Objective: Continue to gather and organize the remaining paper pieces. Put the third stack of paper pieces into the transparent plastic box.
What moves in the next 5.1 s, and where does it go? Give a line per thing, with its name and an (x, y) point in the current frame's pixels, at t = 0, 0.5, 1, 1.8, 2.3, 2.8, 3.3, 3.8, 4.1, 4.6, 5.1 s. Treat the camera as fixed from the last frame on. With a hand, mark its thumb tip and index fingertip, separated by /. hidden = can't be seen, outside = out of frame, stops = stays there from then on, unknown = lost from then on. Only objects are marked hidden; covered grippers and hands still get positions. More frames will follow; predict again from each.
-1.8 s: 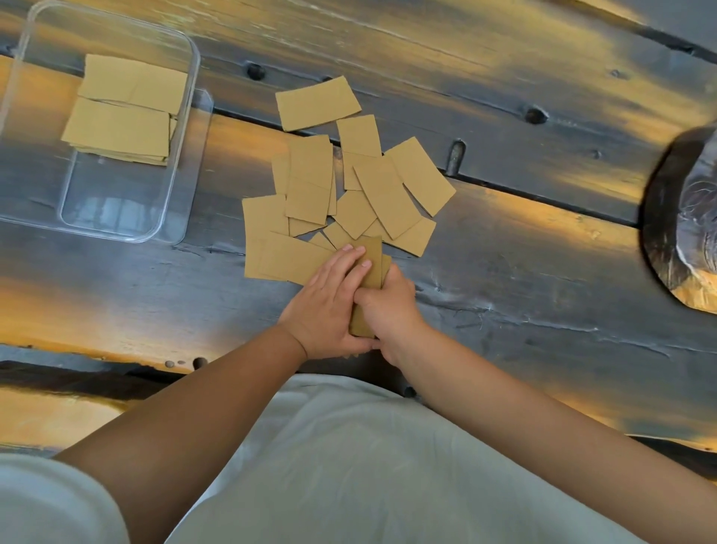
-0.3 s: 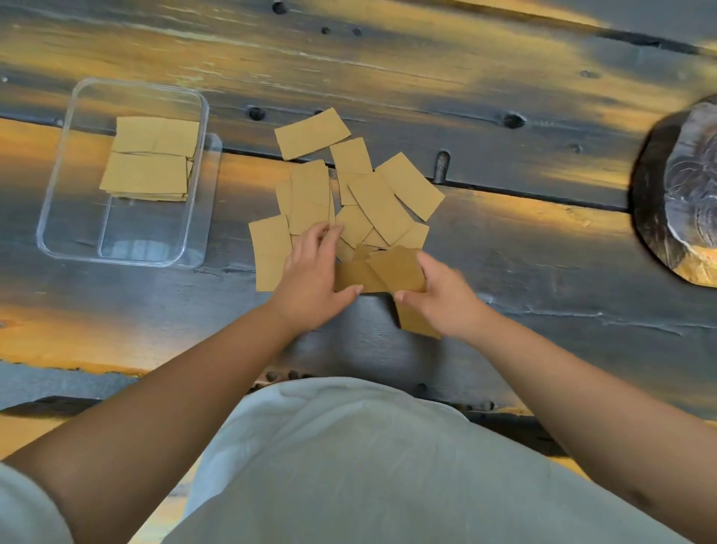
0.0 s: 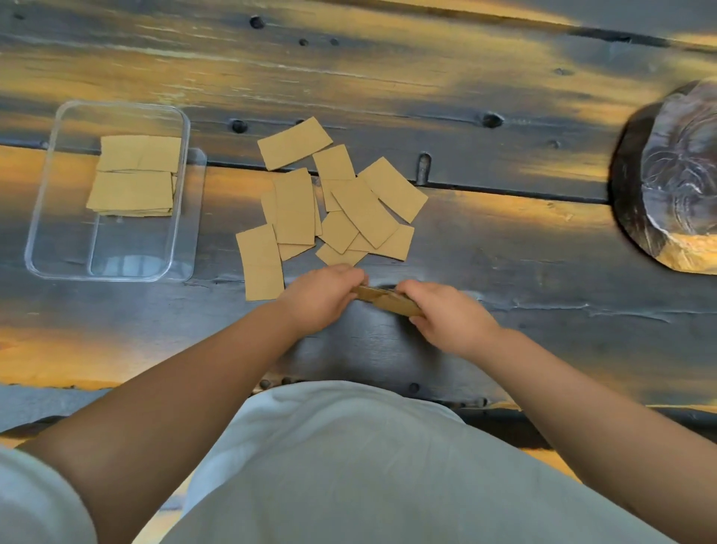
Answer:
stack of brown paper pieces: (387, 299) (390, 307) (399, 313) (416, 315) (397, 312) (383, 308) (215, 279) (83, 192) (95, 137) (127, 141) (124, 142)
left hand: (351, 290)/(361, 283) (380, 322)/(396, 267) (399, 318)/(403, 292) (401, 312)/(392, 293) (388, 312)/(384, 293) (377, 310)/(365, 294) (203, 284)/(187, 285) (54, 217)/(36, 171) (75, 188)/(74, 157) (120, 193)/(133, 162) (120, 206)/(132, 172)
right hand: (414, 315)/(399, 297) (405, 319)/(398, 285) (407, 323)/(398, 280) (421, 332)/(436, 289) (408, 321)/(406, 300) (390, 317)/(396, 305) (228, 280)/(237, 262) (104, 191)/(112, 188) (125, 136)/(136, 144) (130, 130)/(164, 143) (115, 141)/(162, 147)

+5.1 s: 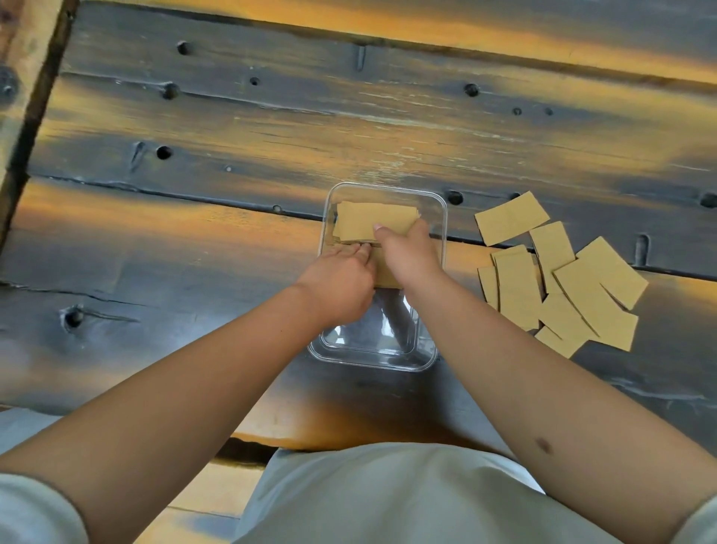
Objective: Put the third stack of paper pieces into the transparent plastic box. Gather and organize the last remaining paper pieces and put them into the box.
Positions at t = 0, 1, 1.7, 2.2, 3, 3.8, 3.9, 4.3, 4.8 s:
stack of brown paper pieces: (586, 294) (595, 299) (619, 328) (610, 341) (616, 354) (655, 332) (671, 319) (631, 322) (622, 321)
left hand: (371, 285)/(373, 247) (554, 395)/(561, 336) (617, 400)/(604, 336) (619, 406)/(603, 333) (611, 404)/(595, 342) (670, 393)/(654, 327) (703, 369)/outside (637, 333)/(628, 288) (637, 338)/(608, 283)
right hand: (376, 224)/(400, 223) (575, 336)/(604, 295) (621, 358)/(630, 315) (608, 350)/(639, 323) (631, 347)/(631, 343) (646, 343)/(653, 321) (663, 333)/(675, 307) (644, 339)/(661, 304) (631, 340)/(647, 315)

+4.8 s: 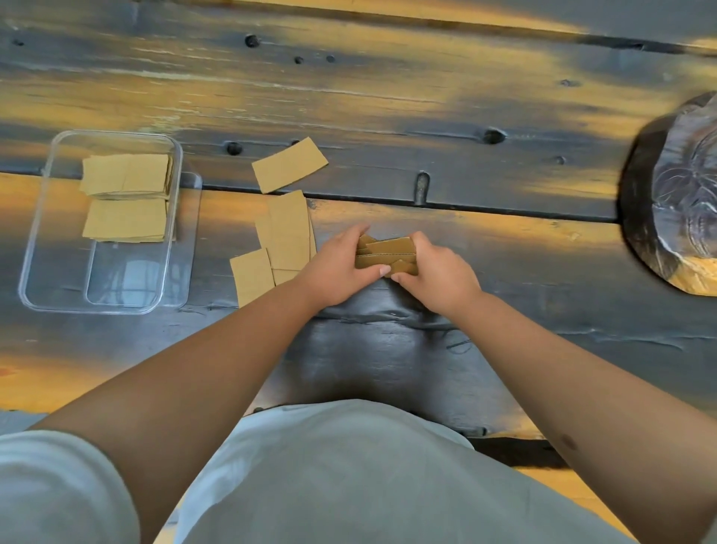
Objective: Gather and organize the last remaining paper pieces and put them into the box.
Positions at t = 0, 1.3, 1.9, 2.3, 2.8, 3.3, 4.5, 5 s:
stack of brown paper pieces: (387, 255) (379, 267) (381, 263) (385, 269) (385, 276) (392, 278) (376, 276) (383, 280)
left hand: (386, 267)/(368, 218) (375, 273)/(364, 223) (375, 281)/(357, 223) (378, 280)/(379, 236) (383, 294)/(387, 267) (389, 265)/(390, 278) (346, 283)/(358, 279) (373, 279)/(363, 264)
right hand: (393, 272)/(407, 246) (388, 291)/(393, 234) (394, 280)/(400, 231) (392, 285)/(389, 243) (390, 294)/(393, 260) (385, 291)/(395, 264) (401, 287)/(400, 277) (405, 290)/(394, 271)

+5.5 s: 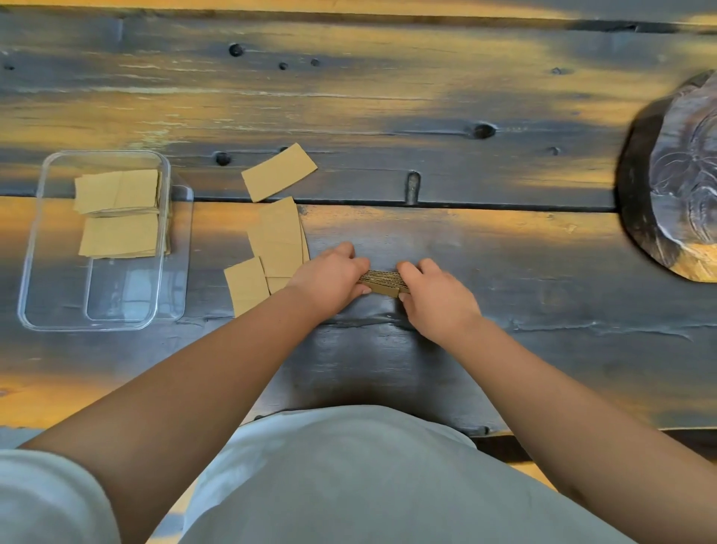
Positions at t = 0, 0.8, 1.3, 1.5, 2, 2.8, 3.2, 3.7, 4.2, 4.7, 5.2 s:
stack of brown paper pieces: (382, 283) (386, 279) (382, 277) (383, 279) (370, 272) (112, 266) (93, 228) (130, 229) (122, 230) (130, 230) (123, 233)
left hand: (370, 285)/(359, 270) (379, 286)/(368, 267) (378, 284)/(359, 267) (378, 282)/(365, 262) (353, 283)/(342, 245) (75, 271)/(67, 273) (22, 233)/outside (93, 249)/(86, 196) (98, 255)/(91, 197) (114, 251)/(123, 206) (118, 260)/(109, 199)
right hand: (404, 290)/(402, 273) (391, 291)/(399, 271) (390, 286)/(396, 274) (383, 296)/(391, 273) (380, 290)/(394, 277) (108, 264)/(117, 257) (103, 226)/(130, 224) (113, 225)/(144, 228) (79, 254)/(130, 228) (85, 256)/(115, 223) (81, 206)/(112, 188)

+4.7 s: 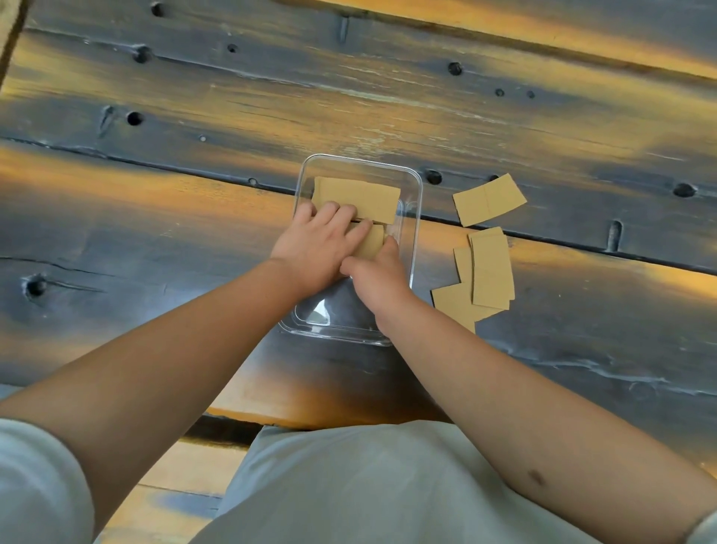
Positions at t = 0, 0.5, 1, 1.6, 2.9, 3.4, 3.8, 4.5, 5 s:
stack of brown paper pieces: (361, 240) (358, 243) (361, 246) (341, 238) stops
stack of brown paper pieces: (484, 273) (484, 273) (484, 273) (486, 275) (543, 327) (534, 335) (538, 341) (547, 355) (547, 392)
left hand: (344, 259)/(362, 216) (341, 267)/(354, 208) (351, 271)/(353, 194) (524, 402)/(511, 327) (539, 364)/(549, 323) (560, 379)/(510, 310) (537, 387)/(518, 327) (549, 399)/(562, 324) (542, 396)/(537, 371)
right hand: (345, 266)/(367, 236) (360, 219)/(384, 204) (359, 183)/(381, 184) (473, 235)/(476, 196) (599, 334)/(604, 311) (562, 354)/(547, 334) (555, 373)/(532, 295) (562, 381)/(565, 331) (560, 421)/(554, 369)

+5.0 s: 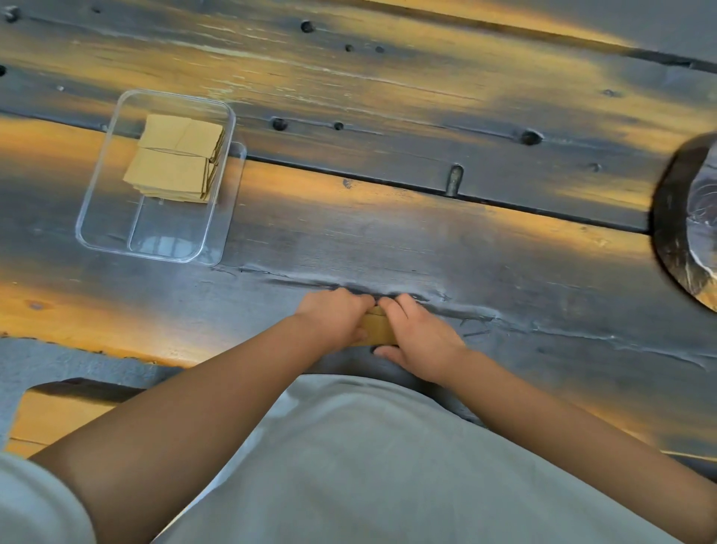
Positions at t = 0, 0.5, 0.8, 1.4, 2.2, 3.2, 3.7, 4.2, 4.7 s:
stack of brown paper pieces: (375, 326) (372, 307) (374, 310) (372, 308) (154, 234) (145, 214) stops
left hand: (363, 327)/(365, 305) (358, 306)/(347, 292) (358, 309)/(363, 293) (356, 308)/(348, 297) (145, 253)/(147, 196) (115, 249)/(104, 251) (148, 274)/(133, 258) (167, 272)/(173, 255) (148, 259)/(157, 252)
right hand: (378, 351)/(381, 303) (401, 318)/(400, 306) (391, 315)/(384, 297) (380, 315)/(393, 286) (141, 229)/(173, 222) (175, 236)/(180, 202) (170, 218)/(176, 196) (167, 182)/(201, 206) (175, 144)/(207, 173)

